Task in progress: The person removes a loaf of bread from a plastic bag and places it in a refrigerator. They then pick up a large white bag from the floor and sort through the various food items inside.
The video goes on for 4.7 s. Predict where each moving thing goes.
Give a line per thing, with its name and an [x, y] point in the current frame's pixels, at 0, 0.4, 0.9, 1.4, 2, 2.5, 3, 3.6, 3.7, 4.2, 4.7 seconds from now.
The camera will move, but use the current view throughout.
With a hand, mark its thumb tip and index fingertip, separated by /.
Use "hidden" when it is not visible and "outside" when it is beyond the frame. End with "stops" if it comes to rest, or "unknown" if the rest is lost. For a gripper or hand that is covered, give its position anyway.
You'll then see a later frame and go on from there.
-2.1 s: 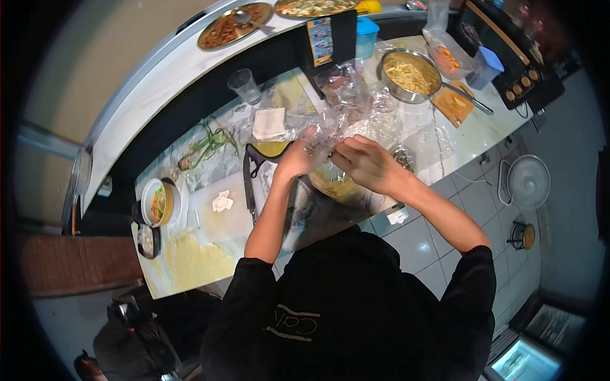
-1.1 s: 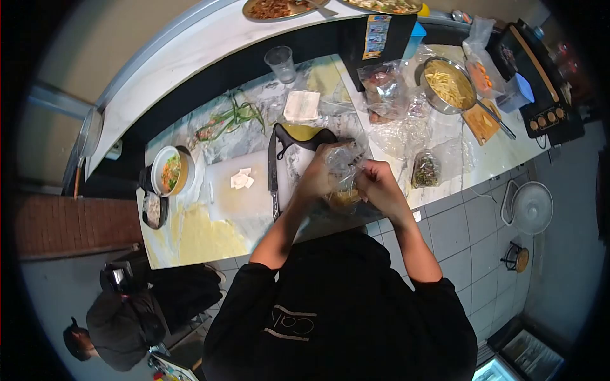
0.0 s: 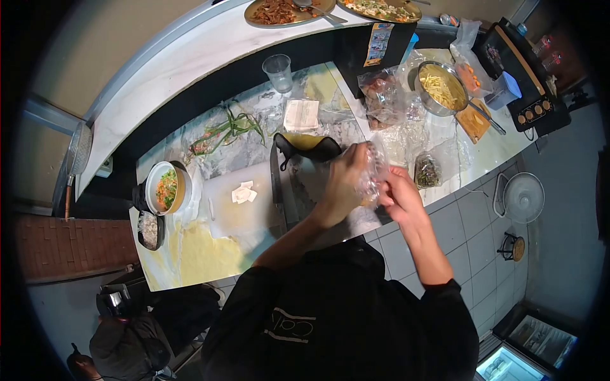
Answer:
sliced bread in clear plastic bag: [369, 189] [390, 210] [452, 252] [510, 312] [507, 340] [520, 337] [517, 352] [528, 355] [530, 353] [544, 340] [552, 332]
left hand: [385, 178]/[373, 144] [400, 199]/[409, 173] [457, 239]/[469, 219] [507, 314]/[519, 311] [510, 344]/[511, 352] [518, 346]/[519, 349] [514, 354]/[515, 360] [527, 360]/[527, 365] [528, 359]/[529, 362] [543, 343]/[544, 345] [552, 333]/[553, 335]
right hand: [374, 172]/[374, 178] [408, 204]/[407, 205] [472, 256]/[474, 254] [508, 313]/[506, 315] [502, 348]/[504, 348] [515, 345]/[517, 344] [515, 357]/[514, 358] [526, 359]/[525, 361] [528, 358]/[528, 357] [543, 343]/[543, 342] [550, 335]/[551, 336]

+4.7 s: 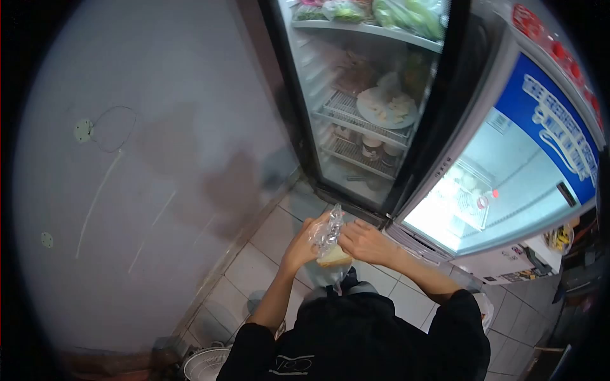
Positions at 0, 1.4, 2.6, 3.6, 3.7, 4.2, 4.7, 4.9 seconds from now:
sliced bread in clear plastic bag: [333, 253] [324, 157] [323, 209] [336, 280] [331, 281] [349, 281] [365, 281] [361, 277]
left hand: [332, 239]/[336, 213] [317, 157]/[322, 148] [345, 206]/[359, 211] [349, 280]/[362, 288] [348, 282]/[360, 292] [357, 282]/[369, 288] [360, 279]/[379, 282] [363, 274]/[380, 277]
right hand: [344, 243]/[345, 236] [314, 160]/[307, 162] [331, 216]/[337, 204] [349, 289]/[347, 291] [344, 291]/[346, 296] [344, 281]/[345, 285] [365, 282]/[355, 284] [360, 277]/[354, 278]

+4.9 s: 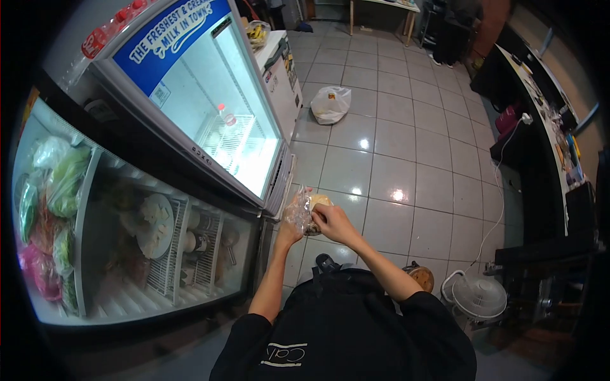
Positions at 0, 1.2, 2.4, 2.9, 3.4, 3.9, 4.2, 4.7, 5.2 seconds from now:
sliced bread in clear plastic bag: [315, 208] [225, 320] [235, 343] [234, 354] [235, 359] [247, 362] [245, 367] [248, 366] [236, 338]
left hand: [311, 207]/[308, 189] [231, 322]/[211, 316] [226, 341]/[218, 330] [210, 350]/[221, 337] [211, 353]/[224, 340] [223, 349]/[230, 339] [220, 353]/[231, 342] [225, 350]/[234, 339] [234, 340]/[222, 328]
right hand: [315, 209]/[319, 215] [234, 315]/[239, 318] [237, 339]/[241, 345] [230, 347]/[235, 351] [231, 353]/[232, 349] [240, 355]/[234, 351] [238, 359]/[236, 355] [246, 357]/[235, 357] [235, 338]/[237, 342]

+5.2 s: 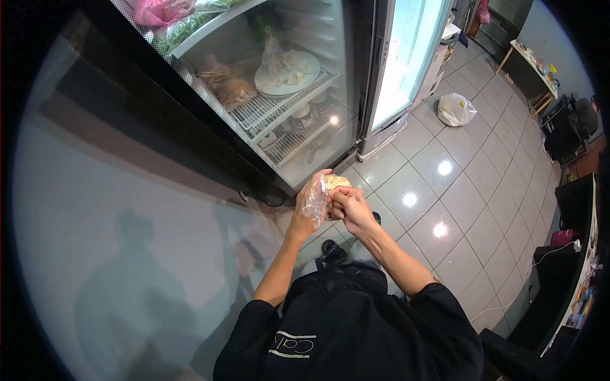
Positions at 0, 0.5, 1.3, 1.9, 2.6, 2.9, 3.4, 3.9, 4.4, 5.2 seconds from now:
sliced bread in clear plastic bag: [333, 190] [322, 206] [314, 214] [304, 194] [236, 226] [229, 231] [253, 221] [245, 239] [240, 224] [299, 162]
black-framed glass refrigerator door: [274, 81] [274, 81] [274, 81] [274, 81] [283, 73] [279, 71] [276, 62] [277, 59] [285, 71] [429, 92]
left hand: [328, 191]/[328, 172] [319, 191]/[321, 192] [307, 186]/[306, 188] [285, 186]/[286, 186] [175, 234]/[189, 223] [181, 236]/[192, 225] [202, 227]/[208, 220] [197, 233]/[209, 225] [202, 206]/[219, 198] [249, 159]/[270, 153]
right hand: [330, 190]/[330, 195] [323, 206]/[323, 209] [320, 210]/[320, 205] [301, 195]/[297, 201] [229, 145]/[246, 140] [232, 148]/[242, 147] [234, 155]/[233, 151] [231, 151]/[233, 151] [275, 205]/[271, 199] [381, 216]/[384, 213]

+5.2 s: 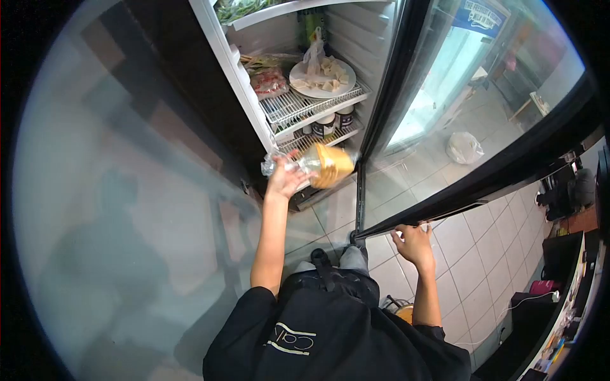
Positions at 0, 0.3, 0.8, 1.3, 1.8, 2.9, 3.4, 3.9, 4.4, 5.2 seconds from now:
sliced bread in clear plastic bag: [324, 165] [316, 105] [290, 95] [287, 90] stops
black-framed glass refrigerator door: [457, 129] [470, 129] [475, 135] [470, 127] [475, 126] [471, 137] [474, 128] [446, 125] [466, 129] [457, 139]
left hand: [277, 150]/[297, 149] [260, 98]/[280, 91] [266, 61]/[278, 61] [292, 74]/[277, 60] [291, 82]/[272, 64] [336, 147]/[336, 144] [391, 212]/[393, 207] [397, 240]/[398, 231] [336, 178]/[334, 172] [287, 66]/[271, 64]
right hand: [393, 232]/[395, 230] [413, 223]/[417, 222] [440, 211]/[442, 212] [448, 207]/[450, 212] [449, 205]/[451, 210] [445, 206]/[445, 210] [432, 220]/[433, 213] [416, 232]/[420, 207] [385, 232]/[399, 208] [383, 185]/[382, 182]

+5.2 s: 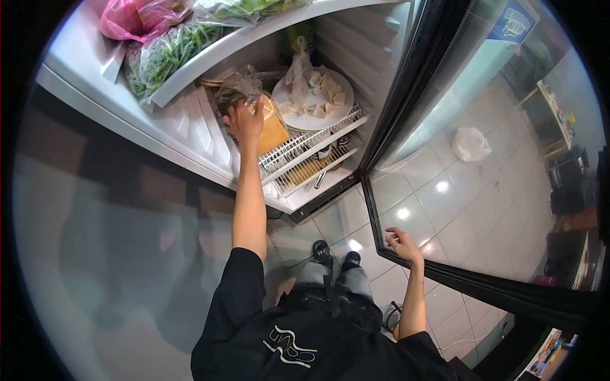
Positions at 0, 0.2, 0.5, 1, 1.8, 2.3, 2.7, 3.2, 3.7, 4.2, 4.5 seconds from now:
sliced bread in clear plastic bag: [268, 125] [271, 126] [273, 127] [327, 220] [304, 196] [300, 194] [302, 190] [301, 190] [296, 194] stops
black-framed glass refrigerator door: [477, 176] [477, 176] [477, 176] [477, 176] [477, 176] [477, 176] [477, 176] [477, 176] [477, 176] [476, 160] [491, 160]
left hand: [263, 98]/[243, 97] [263, 100]/[252, 103] [263, 108]/[257, 115] [324, 213]/[317, 209] [298, 193]/[299, 195] [294, 197]/[292, 199] [307, 191]/[296, 187] [303, 198]/[295, 190] [339, 235]/[331, 225] [405, 265]/[405, 248] [403, 342]/[410, 294]
right hand: [387, 236]/[386, 228] [394, 238]/[393, 231] [394, 237]/[395, 233] [400, 241]/[400, 236] [349, 226]/[346, 227] [345, 223]/[341, 225] [343, 225]/[340, 227] [354, 232]/[351, 234] [394, 271]/[396, 274] [402, 266]/[406, 259] [380, 271]/[383, 262]

